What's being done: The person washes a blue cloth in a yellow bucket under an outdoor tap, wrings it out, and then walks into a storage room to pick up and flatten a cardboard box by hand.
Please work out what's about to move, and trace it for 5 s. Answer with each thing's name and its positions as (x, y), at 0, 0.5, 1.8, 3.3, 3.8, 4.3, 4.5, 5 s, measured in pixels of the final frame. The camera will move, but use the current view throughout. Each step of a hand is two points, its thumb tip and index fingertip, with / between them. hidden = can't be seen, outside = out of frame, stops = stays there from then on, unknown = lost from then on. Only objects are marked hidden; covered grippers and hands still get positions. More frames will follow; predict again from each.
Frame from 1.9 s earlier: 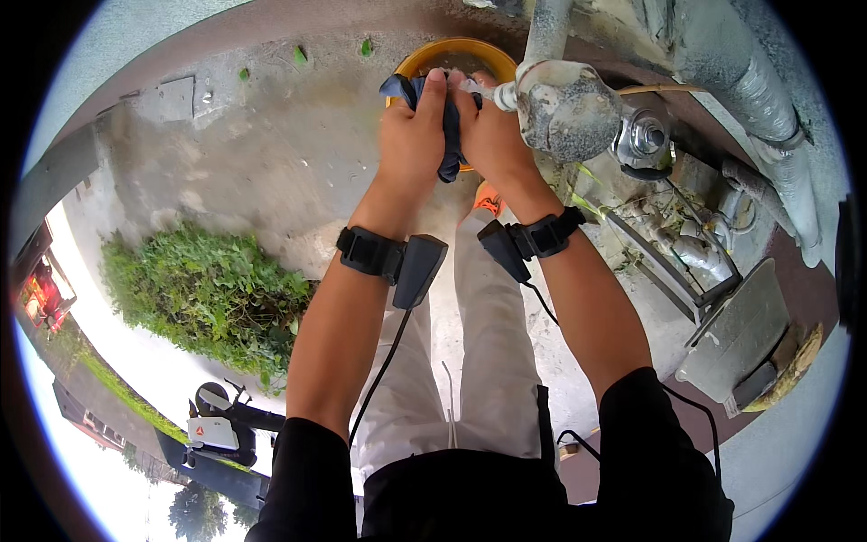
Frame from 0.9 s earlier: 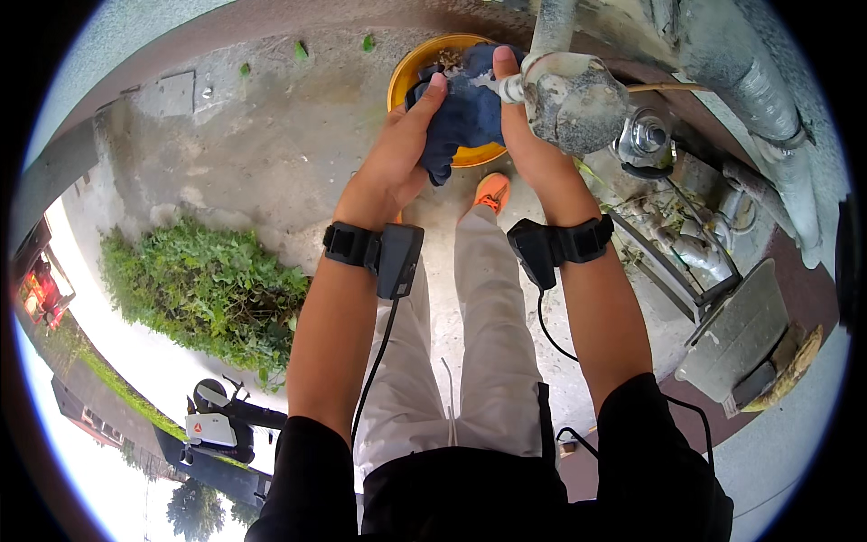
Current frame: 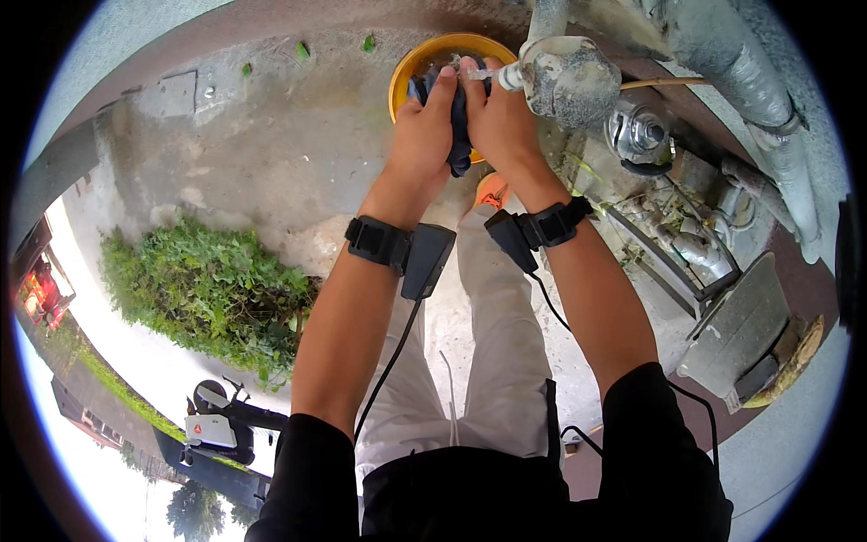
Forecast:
blue cloth: (457, 115) (457, 111) (448, 88) (437, 62) (407, 57) (426, 77) (417, 76) (384, 107)
left hand: (442, 69)/(465, 87) (434, 71)/(446, 79) (468, 83)/(445, 78) (400, 95)/(388, 74) (364, 83)/(347, 72) (416, 112)/(376, 92) (426, 98)/(400, 87) (358, 103)/(362, 67)
right hand: (454, 70)/(465, 72) (487, 88)/(494, 69) (477, 81)/(492, 64) (484, 90)/(496, 45) (500, 60)/(516, 24) (462, 45)/(468, 18) (494, 37)/(486, 24) (467, 88)/(438, 100)

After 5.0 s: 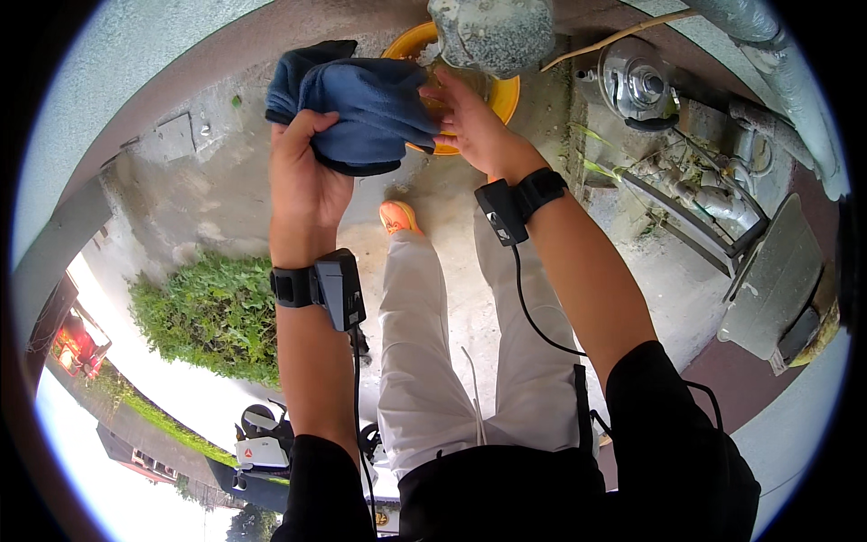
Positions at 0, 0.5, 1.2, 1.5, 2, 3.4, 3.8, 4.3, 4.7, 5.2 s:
blue cloth: (355, 108) (347, 86) (301, 100) (319, 112) (326, 111) (494, 85) (510, 77) (533, 69) (500, 62) (488, 81)
left hand: (326, 110)/(325, 74) (310, 98)/(301, 48) (285, 126)/(249, 71) (294, 146)/(270, 90) (260, 147)/(276, 101) (353, 53)/(425, 50) (385, 17)/(442, 32) (413, 19)/(435, 18) (373, 30)/(382, 6) (314, 41)/(327, 16)
right hand: (442, 72)/(419, 90) (440, 120)/(423, 108) (477, 72)/(467, 48) (480, 62)/(460, 58) (457, 32)/(426, 33) (572, 88)/(559, 77) (619, 81)/(609, 66) (633, 68)/(622, 61) (615, 49)/(633, 71) (629, 58)/(632, 45)

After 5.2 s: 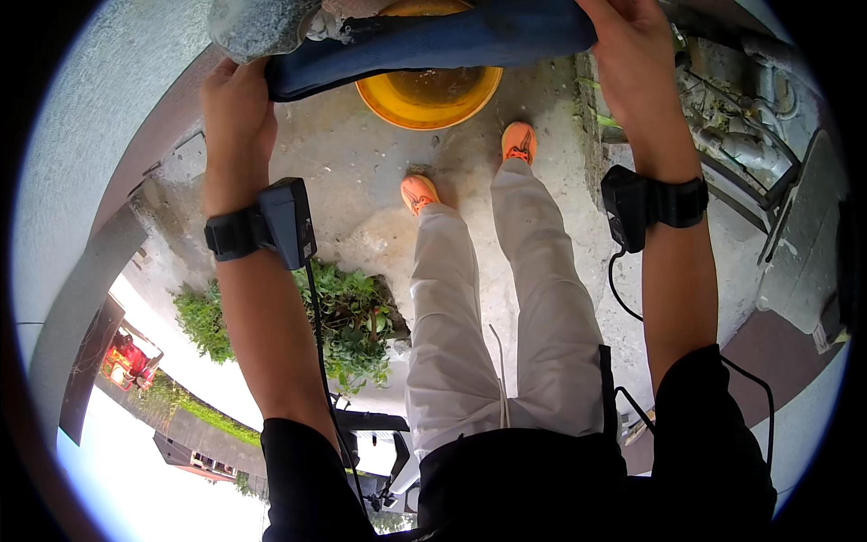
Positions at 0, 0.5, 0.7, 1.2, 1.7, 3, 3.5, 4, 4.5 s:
blue cloth: (427, 43) (377, 92) (351, 105) (355, 135) (366, 147) hidden hidden hidden hidden
left hand: (262, 53)/(269, 28) (207, 91)/(212, 68) (191, 134)/(193, 109) (206, 191)/(208, 170) (240, 184)/(237, 151) unknown
right hand: outside (531, 72)/(510, 45) (530, 75)/(513, 52) (527, 111)/(544, 102) (557, 122)/(547, 113) unknown

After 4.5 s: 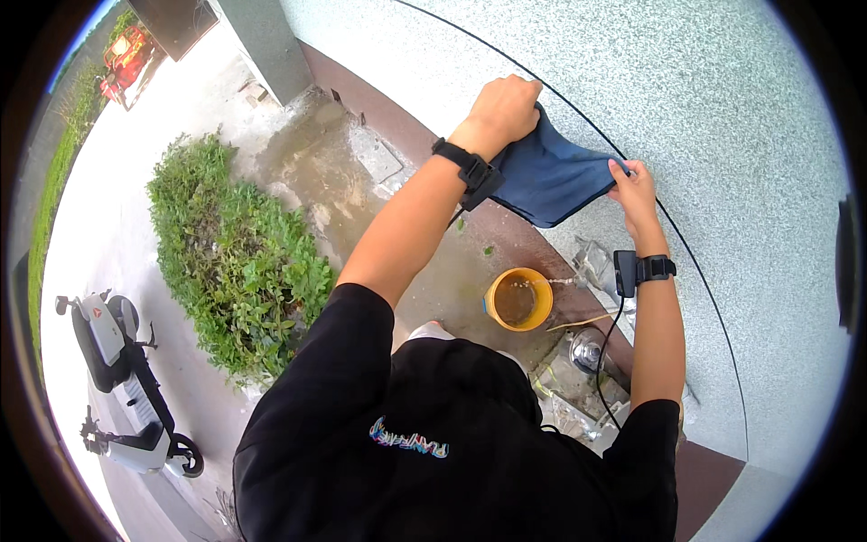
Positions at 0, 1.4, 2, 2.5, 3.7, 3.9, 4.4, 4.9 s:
blue cloth: (553, 176) (606, 165) (630, 234) (584, 261) (501, 246) (522, 259) (570, 306) (573, 296)
left hand: (528, 106)/(525, 101) (583, 243)/(580, 183) (601, 220)/(603, 242) (572, 257)/(576, 266) (500, 252)/(503, 233) (513, 261)/(518, 261) (574, 320)/(579, 302) (566, 312)/(567, 290)
right hand: (609, 162)/(613, 165) (661, 129)/(658, 119) (673, 230)/(676, 224) (578, 309)/(578, 296) (569, 283)/(583, 283) (572, 290)/(594, 262) (586, 304)/(587, 281) (583, 304)/(588, 290)

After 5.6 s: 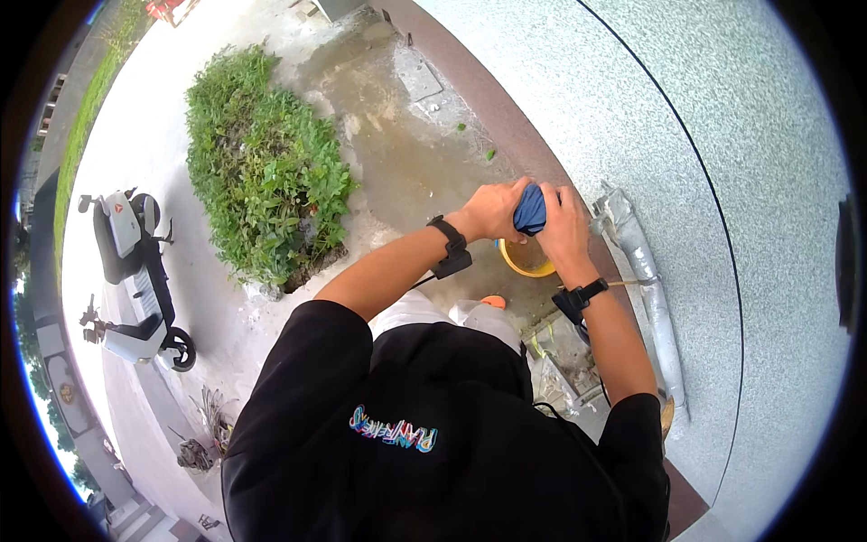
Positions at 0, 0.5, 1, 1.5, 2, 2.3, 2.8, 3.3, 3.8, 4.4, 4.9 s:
blue cloth: (530, 209) (243, 179) (174, 193) (174, 183) (161, 204) (150, 217) (160, 218) (169, 191) (142, 215) (156, 213) (161, 206)
left hand: (520, 235)/(530, 185) (255, 199)/(225, 159) (169, 205)/(163, 192) (172, 200)/(163, 188) (168, 206)/(175, 201) (152, 221)/(162, 213) (167, 222)/(160, 216) (169, 200)/(163, 196) (145, 216)/(152, 218) (163, 217)/(163, 217) (166, 211)/(161, 209)
right hand: (543, 219)/(541, 185) (259, 172)/(235, 158) (186, 192)/(184, 186) (182, 182)/(167, 174) (164, 190)/(142, 207) (149, 202)/(139, 210) (158, 204)/(153, 208) (172, 182)/(172, 184) (146, 196)/(124, 212) (153, 200)/(149, 204) (159, 195)/(158, 195)

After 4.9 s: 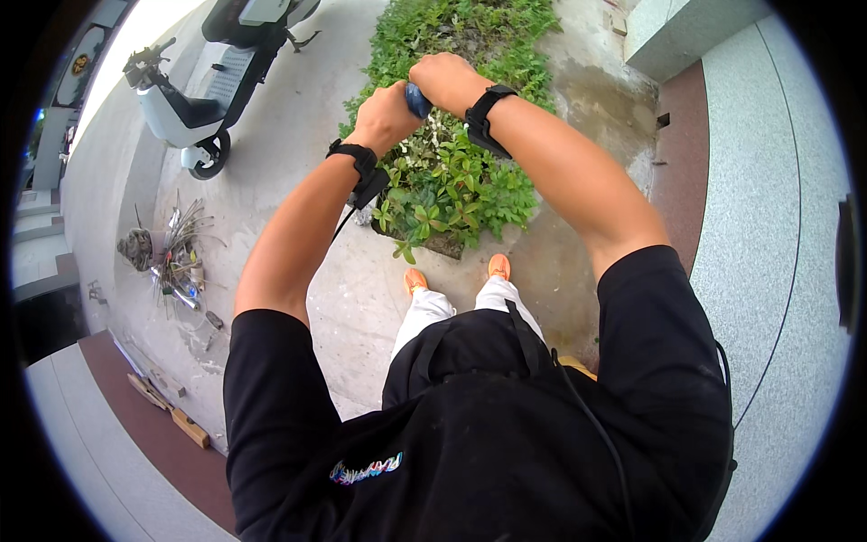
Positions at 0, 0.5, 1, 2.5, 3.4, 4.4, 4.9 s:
blue cloth: (417, 100) (426, 115) (413, 155) (408, 82) (346, 393) (199, 354) (153, 335)
left hand: (419, 117)/(409, 99) (424, 134)/(412, 121) (423, 197)/(439, 189) (392, 109)/(377, 92) (363, 399)/(361, 402) (384, 448)/(392, 453) (158, 330)/(160, 336)
right hand: (433, 88)/(429, 85) (449, 111)/(430, 101) (418, 130)/(390, 127) (455, 69)/(437, 49) (552, 186)/(552, 186) (392, 242)/(400, 236) (115, 270)/(118, 267)

